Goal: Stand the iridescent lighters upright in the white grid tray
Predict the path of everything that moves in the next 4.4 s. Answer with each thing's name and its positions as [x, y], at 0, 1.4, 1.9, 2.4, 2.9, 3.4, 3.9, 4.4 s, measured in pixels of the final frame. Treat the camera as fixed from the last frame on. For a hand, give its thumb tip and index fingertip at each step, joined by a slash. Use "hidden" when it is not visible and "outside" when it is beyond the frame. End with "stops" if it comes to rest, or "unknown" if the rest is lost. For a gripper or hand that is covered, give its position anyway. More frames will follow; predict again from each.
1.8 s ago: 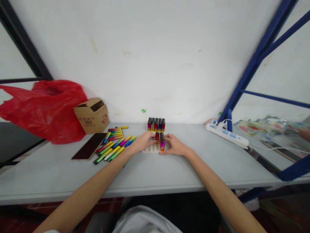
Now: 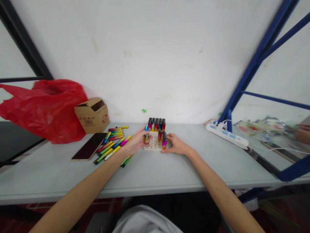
blue and gold lighter: [146, 134] [147, 134] [150, 138] [157, 138] stops
magenta and gold lighter: [125, 141] [125, 141] [125, 141] [125, 141] [125, 141] [128, 138] [137, 136] [148, 127]
left hand: [152, 132]/[150, 132] [154, 132]/[149, 134] [155, 133]/[155, 133] [159, 138]/[160, 136] [160, 138]/[161, 131] [133, 136]/[130, 136] [140, 131]/[137, 131] [148, 132]/[148, 127]

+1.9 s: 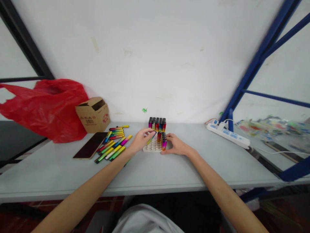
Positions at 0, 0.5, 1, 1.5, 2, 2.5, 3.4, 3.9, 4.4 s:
blue and gold lighter: [151, 137] [158, 137] stops
magenta and gold lighter: [126, 140] [126, 140] [126, 140] [129, 137] [137, 135] [148, 126] [147, 133] [144, 132] [144, 133]
left hand: [156, 132]/[156, 132] [159, 138]/[161, 135] [161, 138]/[162, 130] [134, 135]/[131, 136] [141, 130]/[137, 130] [148, 131]/[149, 126] [152, 128]/[147, 137] [152, 131]/[146, 138] [151, 132]/[146, 137]

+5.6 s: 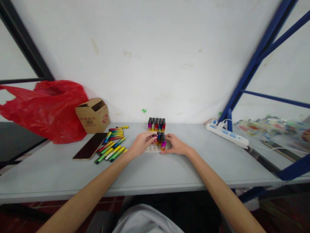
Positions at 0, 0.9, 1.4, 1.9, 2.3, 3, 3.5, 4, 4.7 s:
magenta and gold lighter: [153, 137] [158, 140] [158, 140] [158, 140] [158, 140] [158, 140] [158, 140] [158, 140] hidden
silver and gold lighter: [123, 127] [123, 127] [125, 126] [134, 131] [141, 134] [149, 132] [146, 136] [145, 133] [156, 141]
left hand: [158, 138]/[159, 137] [156, 137]/[156, 130] [128, 128]/[124, 124] [134, 133]/[134, 131] [143, 135]/[143, 133] [153, 129]/[151, 132] [149, 128]/[149, 136] [147, 129]/[147, 135] [160, 141]/[161, 139]

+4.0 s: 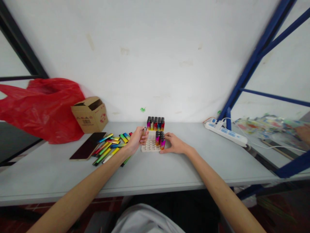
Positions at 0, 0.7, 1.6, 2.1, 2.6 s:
silver and gold lighter: [144, 133] [156, 140] stops
red and gold lighter: [131, 134] [131, 134] [133, 137] [141, 132] [142, 131]
left hand: [146, 128]/[146, 135] [159, 141]/[160, 138] [139, 140]/[137, 132] [146, 132]/[145, 127] [148, 130]/[147, 129]

